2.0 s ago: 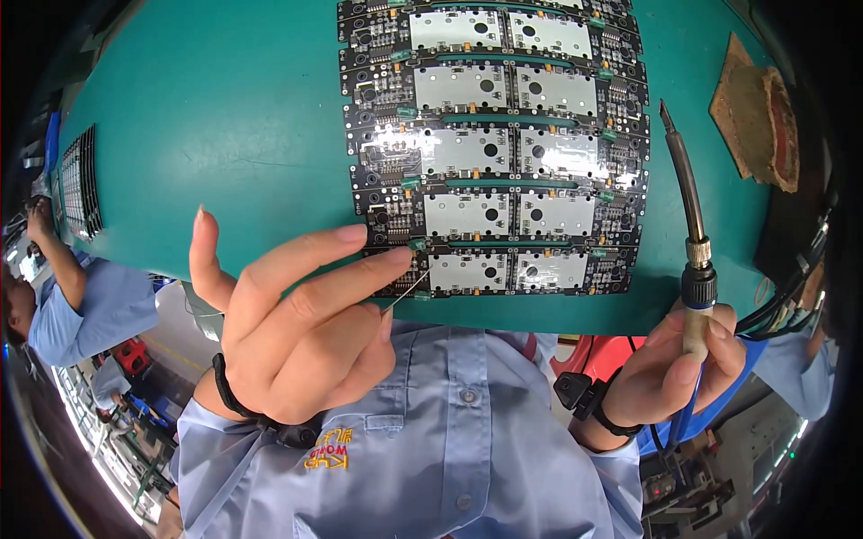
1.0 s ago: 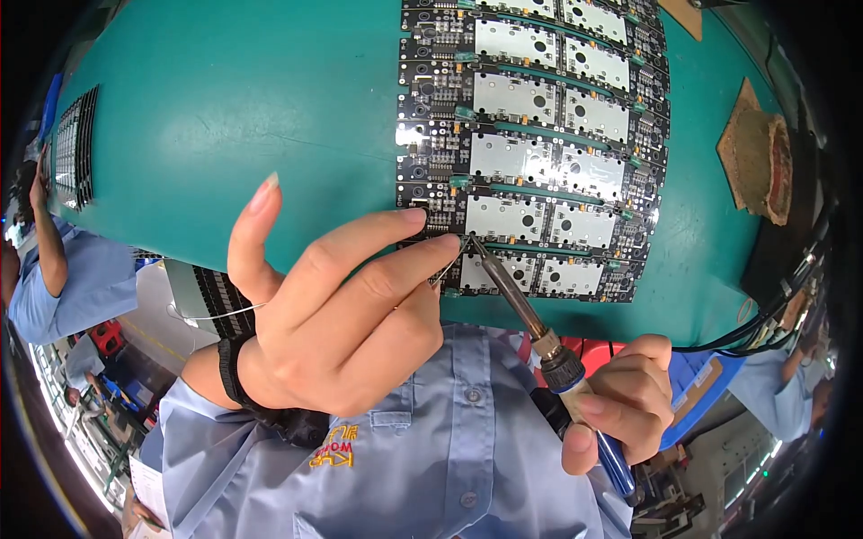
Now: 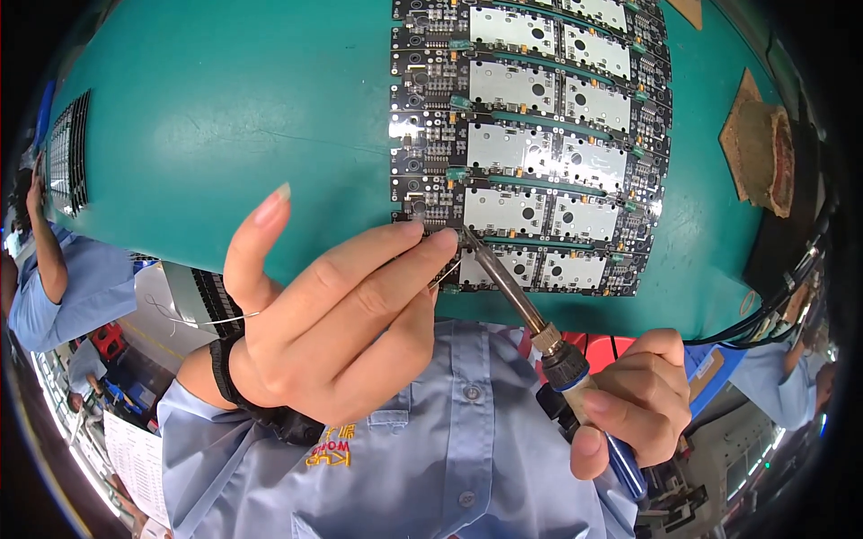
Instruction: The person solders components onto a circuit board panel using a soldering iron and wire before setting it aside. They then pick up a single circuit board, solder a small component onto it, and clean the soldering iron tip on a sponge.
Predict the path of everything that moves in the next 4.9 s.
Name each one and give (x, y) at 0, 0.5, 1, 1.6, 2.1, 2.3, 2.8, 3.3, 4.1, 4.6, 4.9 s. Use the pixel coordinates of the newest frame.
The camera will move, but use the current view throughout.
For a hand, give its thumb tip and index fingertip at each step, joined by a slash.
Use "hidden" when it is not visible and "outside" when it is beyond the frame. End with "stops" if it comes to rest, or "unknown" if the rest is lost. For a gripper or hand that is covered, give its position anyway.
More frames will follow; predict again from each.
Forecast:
blue-handled soldering iron: (564, 367) (570, 363) (646, 354) (633, 330) (625, 309) (625, 303) (624, 310) (740, 327) (757, 265) (729, 277) (725, 286)
length of solder wire: (442, 275) (444, 272) (442, 272) (202, 240) (218, 239) (221, 244) (432, 252) (435, 227) (247, 248) (216, 275) (195, 304)
left hand: (401, 288)/(391, 313) (398, 283)/(393, 311) (397, 281)/(398, 301) (386, 270)/(430, 244) (399, 260)/(435, 234) (404, 264)/(440, 238) (379, 246)/(389, 234) (366, 234)/(365, 242) (404, 242)/(394, 235) (342, 276)/(323, 281) (274, 278)/(246, 286)
right hand: (579, 417)/(589, 395) (584, 415)/(595, 390) (688, 416)/(698, 378) (683, 388)/(693, 341) (681, 369)/(690, 322) (681, 354)/(690, 312) (670, 364)/(682, 321) (752, 368)/(768, 344) (725, 293)/(743, 268) (666, 338)/(675, 310) (660, 351)/(668, 323)

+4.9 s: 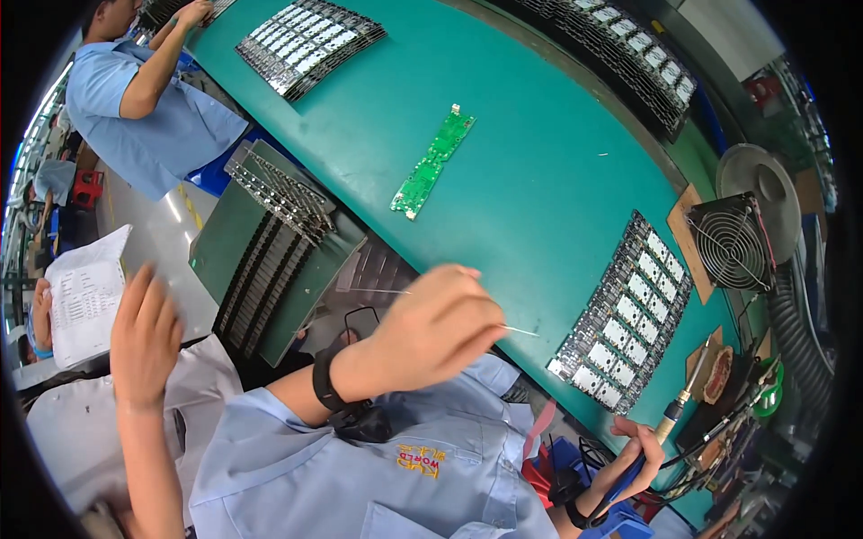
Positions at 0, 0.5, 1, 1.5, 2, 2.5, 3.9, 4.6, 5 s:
blue-handled soldering iron: (672, 411) (665, 393) (664, 393) (663, 396) (660, 398) (659, 400) (632, 315) (627, 294) (626, 289)
length of solder wire: (398, 292) (307, 256) (311, 247) (325, 249) (355, 253) (355, 260) (389, 182) (423, 121) (406, 184)
narrow green circuit board: (433, 162) (433, 162) (434, 160) (471, 189) (518, 219) (519, 218) (571, 250) (550, 247) (539, 253)
left hand: (498, 325)/(493, 319) (413, 233)/(390, 212) (414, 227)/(389, 204) (421, 243)/(407, 218) (456, 268)/(450, 236) (463, 279)/(450, 239) (487, 235)/(500, 222) (503, 192)/(521, 178) (481, 245)/(495, 239)
right hand: (634, 442)/(641, 428) (628, 432)/(637, 416) (628, 432)/(637, 416) (625, 434)/(634, 419) (622, 435)/(628, 423) (622, 438)/(628, 424) (548, 346)/(584, 336) (544, 319)/(578, 306) (542, 327)/(577, 308)

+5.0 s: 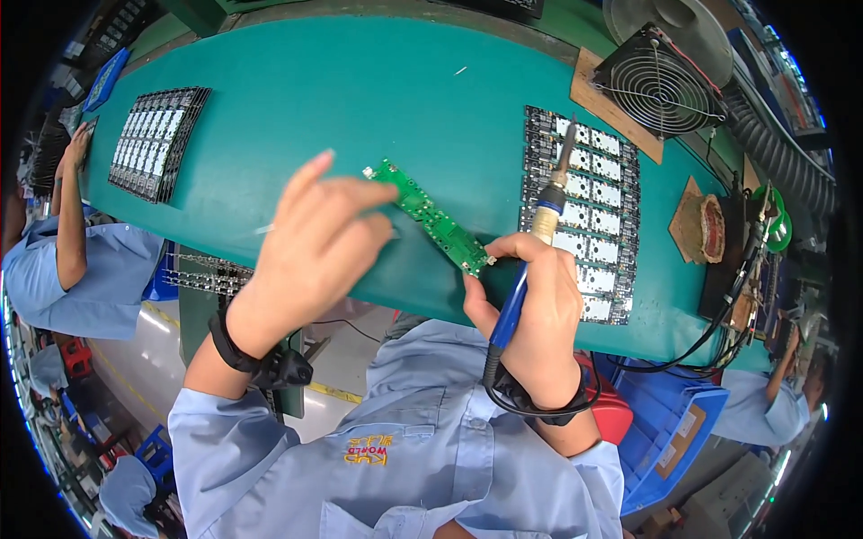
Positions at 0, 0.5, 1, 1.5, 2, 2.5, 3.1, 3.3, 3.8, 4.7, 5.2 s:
blue-handled soldering iron: (550, 199) (487, 189) (753, 358) (768, 403) (776, 386) (795, 332) (794, 331) (794, 331) (794, 331) hidden hidden
length of solder wire: (266, 229) (384, 271) (353, 257) (385, 253) (403, 254) (370, 306) (300, 287) (315, 285) (287, 290) (238, 77) (364, 43)
black soldering iron with feeder tube: hidden (751, 260) (751, 260) (751, 260) (751, 260) (751, 260) (751, 260) (745, 259) (762, 282) (711, 314) (700, 326)
left hand: (371, 237)/(375, 227) (388, 267)/(393, 271) (368, 261)/(377, 274) (427, 273)/(439, 288) (449, 267)/(456, 290) (409, 292)/(414, 318) (307, 238)/(296, 260) (319, 224)/(310, 245) (284, 245)/(270, 246) (405, 71)/(434, 39) (385, 244)/(403, 187)
right hand: (483, 281)/(503, 248) (464, 275)/(475, 240) (715, 408)/(740, 355) (753, 423)/(753, 416) (766, 403)/(766, 395) (791, 358)/(790, 329) unknown

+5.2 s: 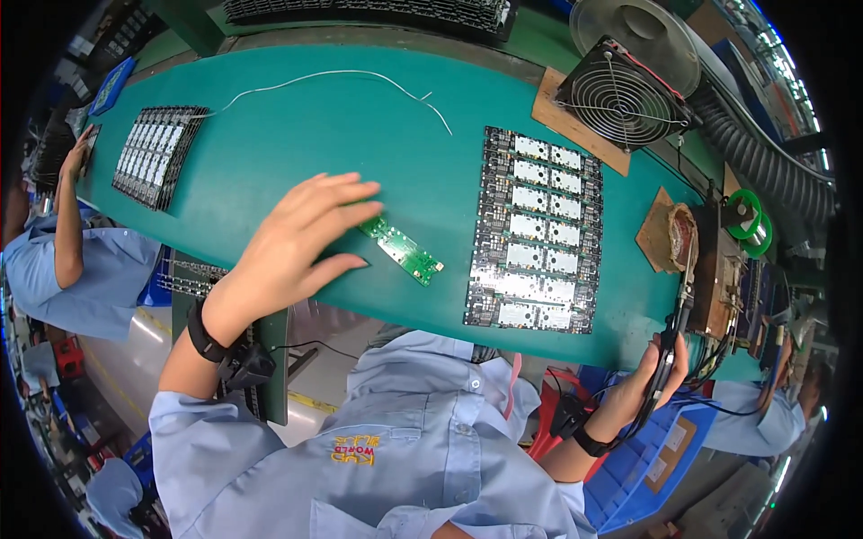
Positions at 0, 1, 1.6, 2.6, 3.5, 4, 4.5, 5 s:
narrow green circuit board: (384, 236) (384, 220) (396, 245) (372, 230) (363, 232) stops
black soldering iron with feeder tube: (673, 330) (627, 306) (579, 240) (551, 202) (557, 207) (564, 208) stops
small metal connector: (438, 267) hidden (472, 273) (494, 288) (494, 288) (501, 291) (498, 292) (491, 288)
left hand: (353, 253)/(367, 202) (414, 256)/(449, 229) (438, 298)/(443, 270) (448, 314)/(437, 293) (436, 308)/(430, 299) (437, 312)/(431, 301) (440, 314)/(431, 306) (445, 312)/(433, 304)
right hand: (657, 347)/(678, 335) (590, 381)/(625, 355) (526, 324)/(558, 308) (489, 298)/(538, 281) (489, 302)/(539, 290) (499, 301)/(558, 285) (490, 305)/(548, 297) unknown

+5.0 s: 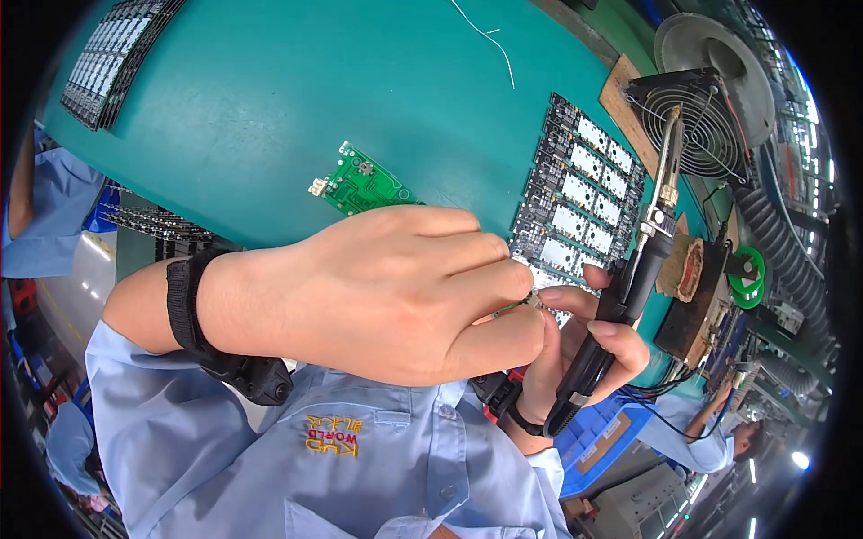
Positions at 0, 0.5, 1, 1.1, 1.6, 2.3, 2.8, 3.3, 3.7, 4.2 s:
narrow green circuit board: (384, 197) (386, 198) (385, 199) (380, 201) (354, 196) (429, 170) (423, 163) (427, 174) (462, 161) (458, 177)
black soldering iron with feeder tube: (652, 243) (654, 246) (650, 242) (649, 244) (656, 260) (643, 292) (577, 319) (595, 327) (601, 327) (558, 328)
small metal connector: (535, 300) hidden hidden hidden hidden hidden (524, 180) (531, 179) (535, 169) (523, 188)
left hand: (477, 321)/(472, 315) (482, 322)/(482, 318) (481, 325)/(482, 317) (476, 324)/(485, 308) (459, 314)/(520, 285) (523, 173)/(506, 191) (538, 152)/(513, 189) (547, 158)/(520, 194) (533, 185)/(519, 183) (510, 206)/(503, 207)

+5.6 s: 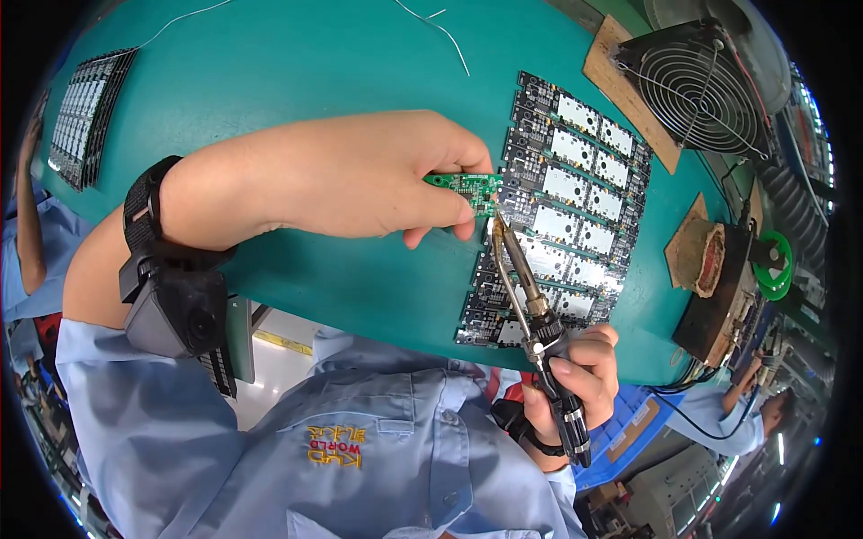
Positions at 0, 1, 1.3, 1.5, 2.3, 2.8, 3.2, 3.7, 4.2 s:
narrow green circuit board: (452, 186) (450, 186) (449, 182) (434, 196) (374, 255) (374, 255) (374, 255) (374, 255) (372, 239)
black soldering iron with feeder tube: (546, 334) (636, 332) (683, 333) (687, 335) (660, 366) (676, 407) (553, 326) (588, 316) (638, 314)
small metal connector: (495, 197) (346, 152) (299, 142) (270, 138) (279, 137) (355, 259) (439, 378) (498, 386) (562, 355)
left hand: (463, 215)/(468, 212) (462, 215)/(470, 212) (458, 217)/(453, 213) (437, 254)/(456, 223) (256, 145)/(246, 125) (235, 165)/(236, 157) (404, 350)/(410, 340) (409, 343)/(409, 320) (299, 261)/(285, 218)
right hand: (512, 394)/(554, 363) (594, 378)/(632, 355) (675, 344)/(693, 336) (673, 347)/(694, 338) (635, 370)/(669, 364) (636, 400)/(675, 410) (476, 391)/(518, 391) (484, 377)/(546, 379) (550, 348)/(613, 348)

